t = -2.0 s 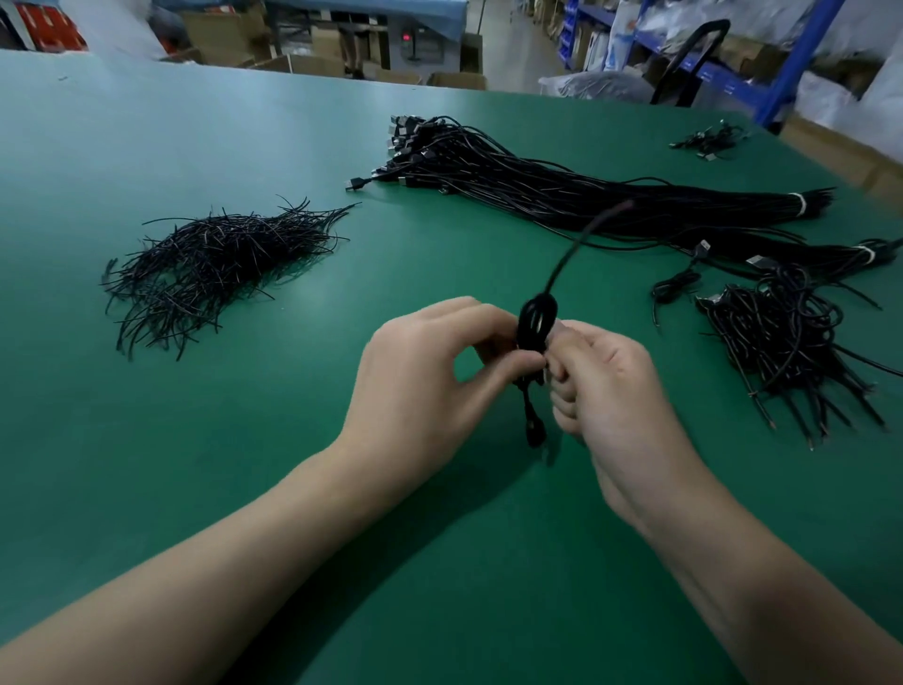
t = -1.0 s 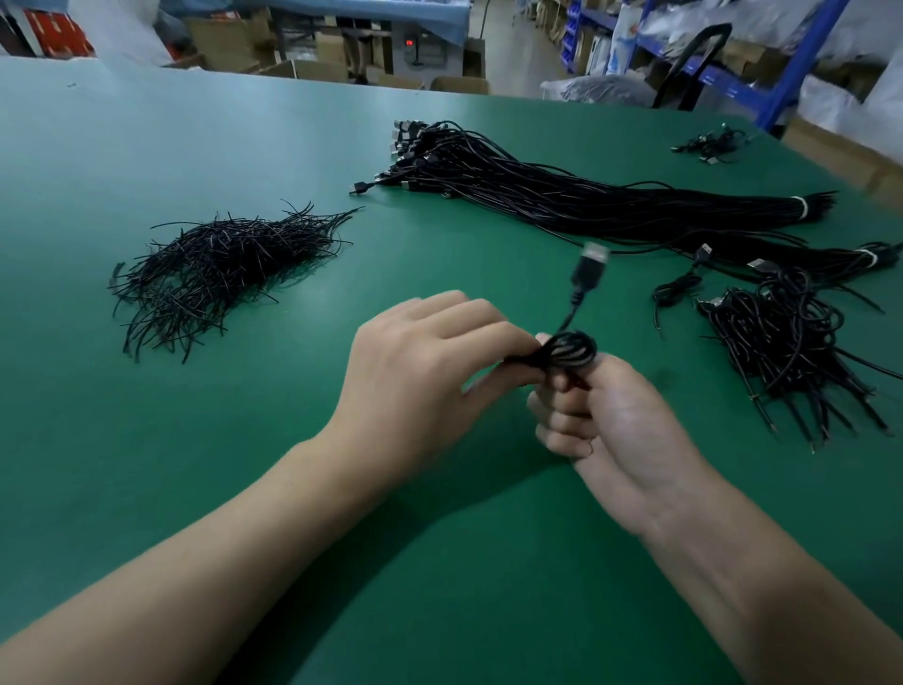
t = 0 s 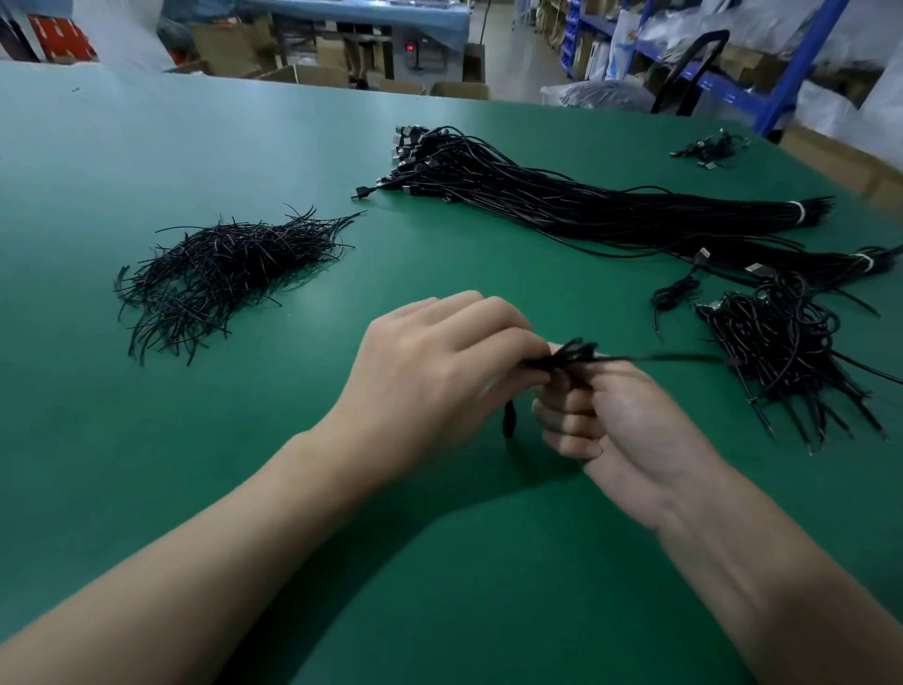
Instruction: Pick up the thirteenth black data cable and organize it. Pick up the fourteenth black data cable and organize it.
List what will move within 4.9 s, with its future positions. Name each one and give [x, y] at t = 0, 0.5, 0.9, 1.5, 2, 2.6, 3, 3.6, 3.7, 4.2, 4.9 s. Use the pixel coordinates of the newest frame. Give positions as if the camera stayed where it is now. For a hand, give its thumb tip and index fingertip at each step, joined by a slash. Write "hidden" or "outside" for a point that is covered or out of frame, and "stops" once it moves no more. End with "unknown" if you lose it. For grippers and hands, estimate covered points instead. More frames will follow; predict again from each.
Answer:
black USB data cable: [563, 357] [546, 380] [569, 330] [739, 280] hidden hidden hidden hidden hidden hidden hidden
black USB data cable: hidden hidden hidden hidden hidden hidden hidden [575, 177] [597, 176] [578, 237] [573, 260]
left hand: [542, 348]/[530, 345] [506, 331]/[524, 342] [503, 352]/[531, 326] [504, 371]/[530, 362] [516, 342]/[527, 321] [510, 235]/[509, 217] [517, 226]/[516, 208] [547, 166]/[545, 167] [572, 168]/[570, 169] [514, 265]/[524, 294] [489, 299]/[466, 317]
right hand: [539, 357]/[574, 378] [551, 325]/[533, 392] [553, 335]/[559, 343] [743, 303]/[776, 282] [570, 301]/[603, 280] [582, 294]/[601, 267] [582, 292]/[599, 267] [581, 293]/[595, 272] [586, 291]/[597, 272] [574, 235]/[605, 204] [578, 237]/[610, 213]

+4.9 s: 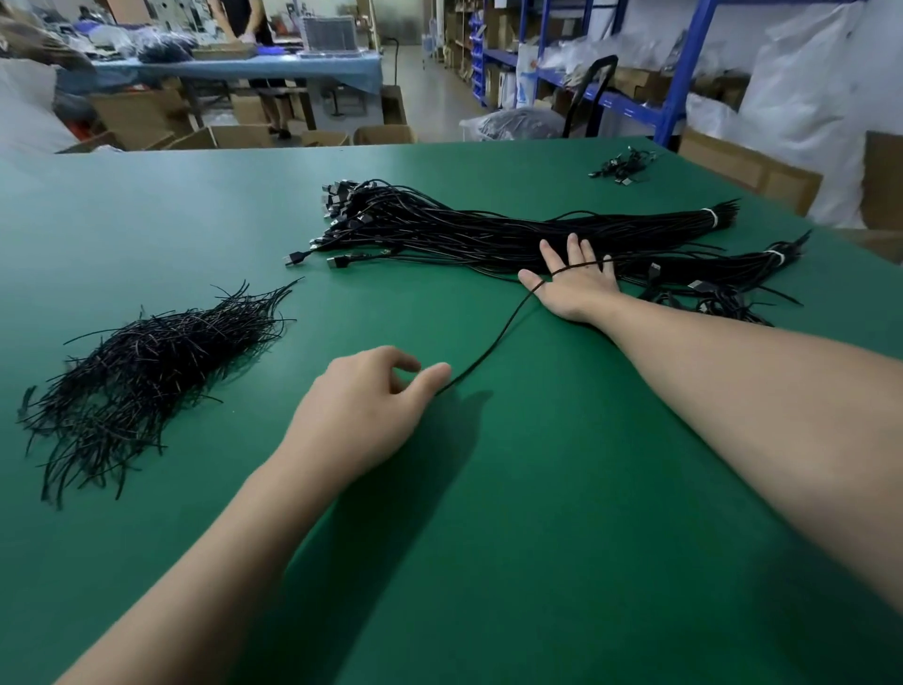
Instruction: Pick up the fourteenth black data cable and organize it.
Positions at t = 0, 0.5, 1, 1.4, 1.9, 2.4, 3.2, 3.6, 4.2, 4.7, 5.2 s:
black USB data cable: [519, 308] [519, 319] [443, 314] [443, 338] [470, 380] [392, 349] [509, 458] [495, 464] [541, 429] [493, 452] [493, 434]
left hand: [443, 361]/[423, 380] [435, 371]/[440, 403] [411, 344]/[431, 360] [450, 375]/[450, 388] [468, 433]/[479, 429] [442, 417]/[447, 403] [506, 464]/[494, 461] [466, 425]/[450, 422] [516, 476]/[526, 468] [481, 435]/[467, 434] [486, 437]/[511, 456]
right hand: [520, 272]/[546, 243] [521, 271]/[548, 243] [474, 370]/[453, 349] [424, 439]/[396, 465] [470, 450]/[469, 514] [480, 451]/[499, 515] [523, 358]/[490, 383] [480, 417]/[459, 509] [544, 352]/[496, 360] [486, 417]/[480, 483] [515, 384]/[486, 410]

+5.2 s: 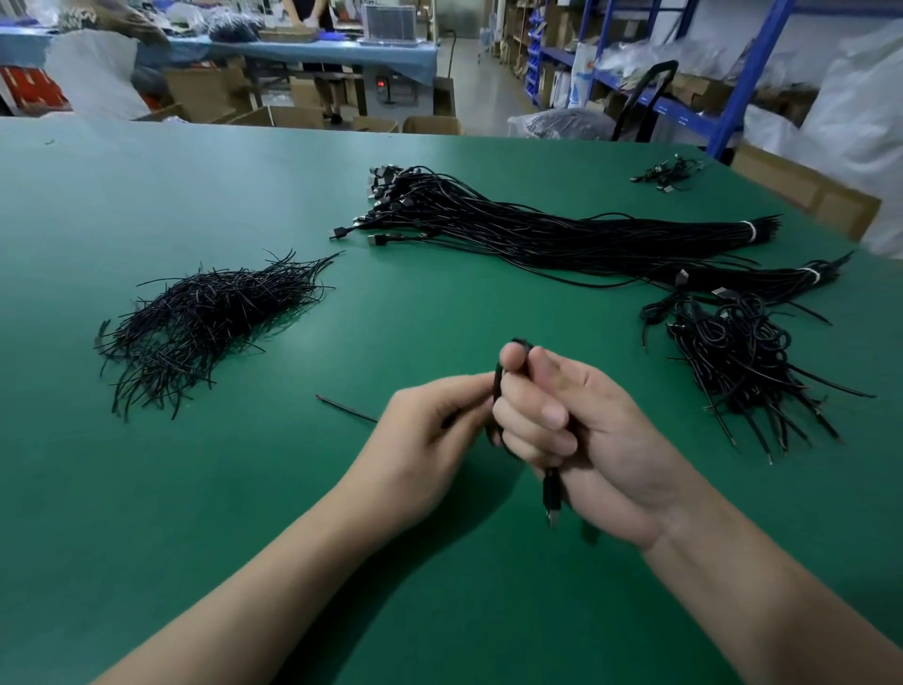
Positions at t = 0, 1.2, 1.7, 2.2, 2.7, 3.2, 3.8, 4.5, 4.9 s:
black USB data cable: [501, 395] [500, 423] [509, 423] [499, 403] [500, 397] [495, 427] [496, 403] [496, 417] [488, 422]
left hand: [495, 402]/[516, 422] [464, 380]/[478, 377] [479, 397]/[484, 404] [464, 397]/[474, 409] [470, 396]/[476, 409] [468, 393]/[469, 413] [471, 396]/[474, 403] [484, 414]/[448, 440] [497, 415]/[456, 446]
right hand: [525, 349]/[496, 368] [487, 405]/[492, 454] [487, 403]/[486, 450] [478, 406]/[475, 434] [486, 392]/[484, 413] [497, 388]/[472, 425] [489, 397]/[511, 451] [472, 425]/[526, 436] [480, 431]/[507, 440]

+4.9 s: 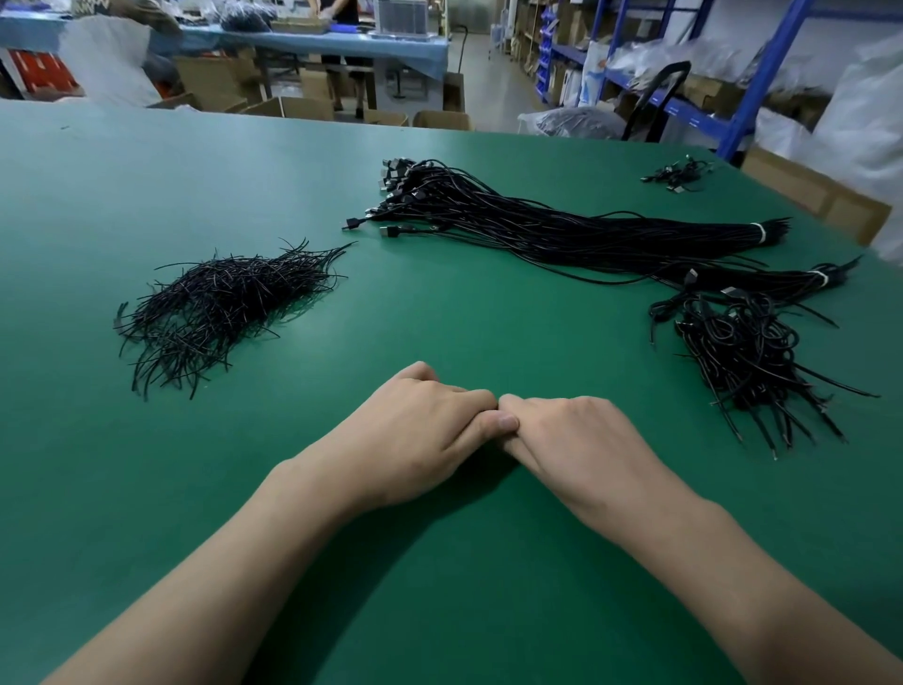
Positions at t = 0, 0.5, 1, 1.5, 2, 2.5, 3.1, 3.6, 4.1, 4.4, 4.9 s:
black USB data cable: [501, 410] [529, 457] [514, 420] [512, 334] [539, 351] [537, 378] [532, 383] [536, 373] [529, 373] [532, 378] [516, 377]
black twist tie: hidden hidden hidden hidden hidden hidden hidden [492, 324] [517, 361] [521, 366] [519, 380]
left hand: [511, 402]/[468, 433] [505, 397]/[476, 421] [514, 402]/[498, 425] [488, 321]/[490, 375] [518, 354]/[527, 425] [317, 311]/[338, 306] [267, 312]/[281, 308] [478, 333]/[489, 330] [504, 368]/[514, 359] [511, 373]/[522, 363] [502, 380]/[492, 346]
right hand: [492, 419]/[518, 428] [493, 414]/[508, 453] [516, 399]/[531, 446] [582, 340]/[519, 339] [532, 352]/[510, 391] [533, 364]/[516, 393] [527, 367]/[511, 396] [527, 360]/[514, 394] [521, 361]/[498, 372] [527, 362]/[501, 383] [512, 375]/[495, 407]

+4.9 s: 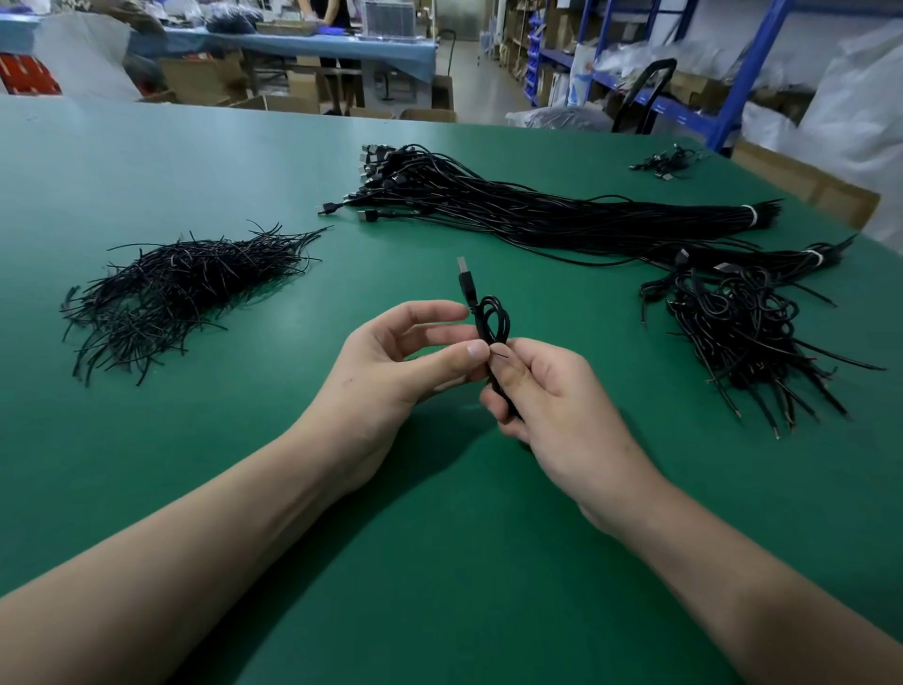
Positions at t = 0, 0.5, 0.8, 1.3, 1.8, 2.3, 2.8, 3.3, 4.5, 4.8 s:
black USB data cable: [494, 350] [483, 350] [483, 358] [474, 350] [475, 349] [480, 338] [477, 348] [458, 345] [506, 331] [521, 331]
black twist tie: [497, 353] [502, 368] [510, 360] [500, 353] [498, 349] [500, 337] [498, 359] [481, 335] hidden hidden
left hand: [477, 352]/[467, 318] [482, 363]/[478, 310] [485, 358]/[482, 306] [475, 354]/[471, 313] [472, 349]/[493, 353] [471, 344]/[484, 349] [467, 352]/[484, 370] [459, 336]/[483, 347] [494, 349]/[499, 329] [473, 327]/[493, 329]
right hand: [490, 348]/[472, 385] [484, 373]/[458, 390] [477, 370]/[454, 390] [475, 365]/[455, 401] [476, 361]/[462, 398] [481, 356]/[461, 392] [470, 370]/[457, 412] [491, 358]/[487, 341] [509, 338]/[494, 361] [530, 314]/[528, 367]

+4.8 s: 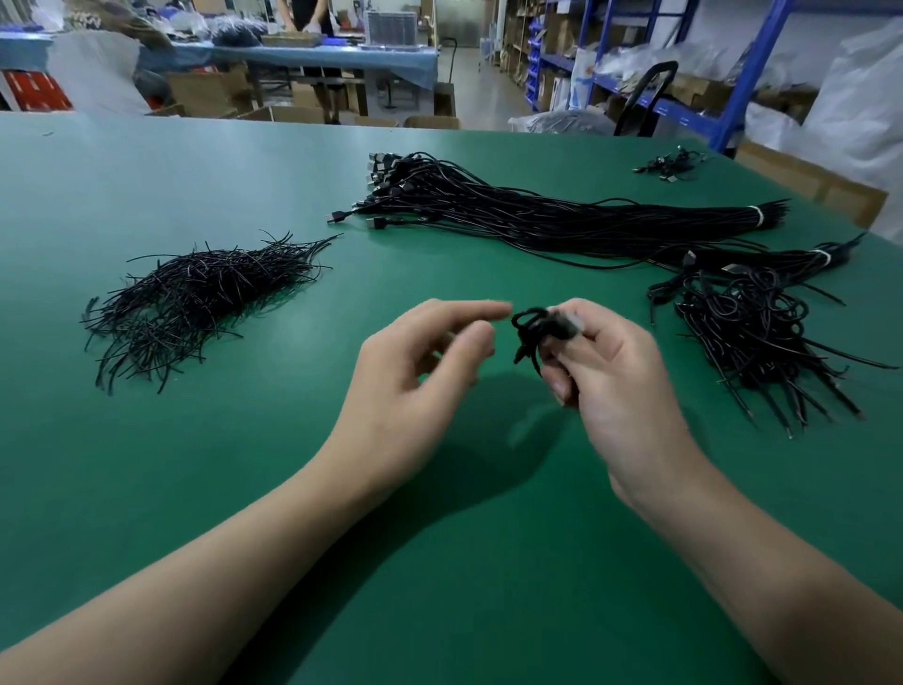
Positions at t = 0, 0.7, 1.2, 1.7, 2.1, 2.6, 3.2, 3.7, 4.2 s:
black USB data cable: [536, 333] [540, 360] [507, 366] [516, 347] [538, 330] [512, 363] [565, 312] [712, 253] [707, 247]
left hand: [490, 330]/[509, 331] [510, 348]/[507, 336] [506, 330]/[500, 391] [510, 356]/[507, 337] [480, 307]/[495, 374] [513, 372]/[504, 376] [509, 380]/[525, 379] [514, 389]/[524, 394] [517, 393]/[529, 396]
right hand: [545, 317]/[545, 369] [524, 356]/[532, 383] [514, 333]/[530, 370] [523, 343]/[533, 370] [544, 334]/[554, 358] [520, 343]/[533, 389] [576, 298]/[592, 340] [709, 242]/[734, 264] [692, 255]/[724, 233]

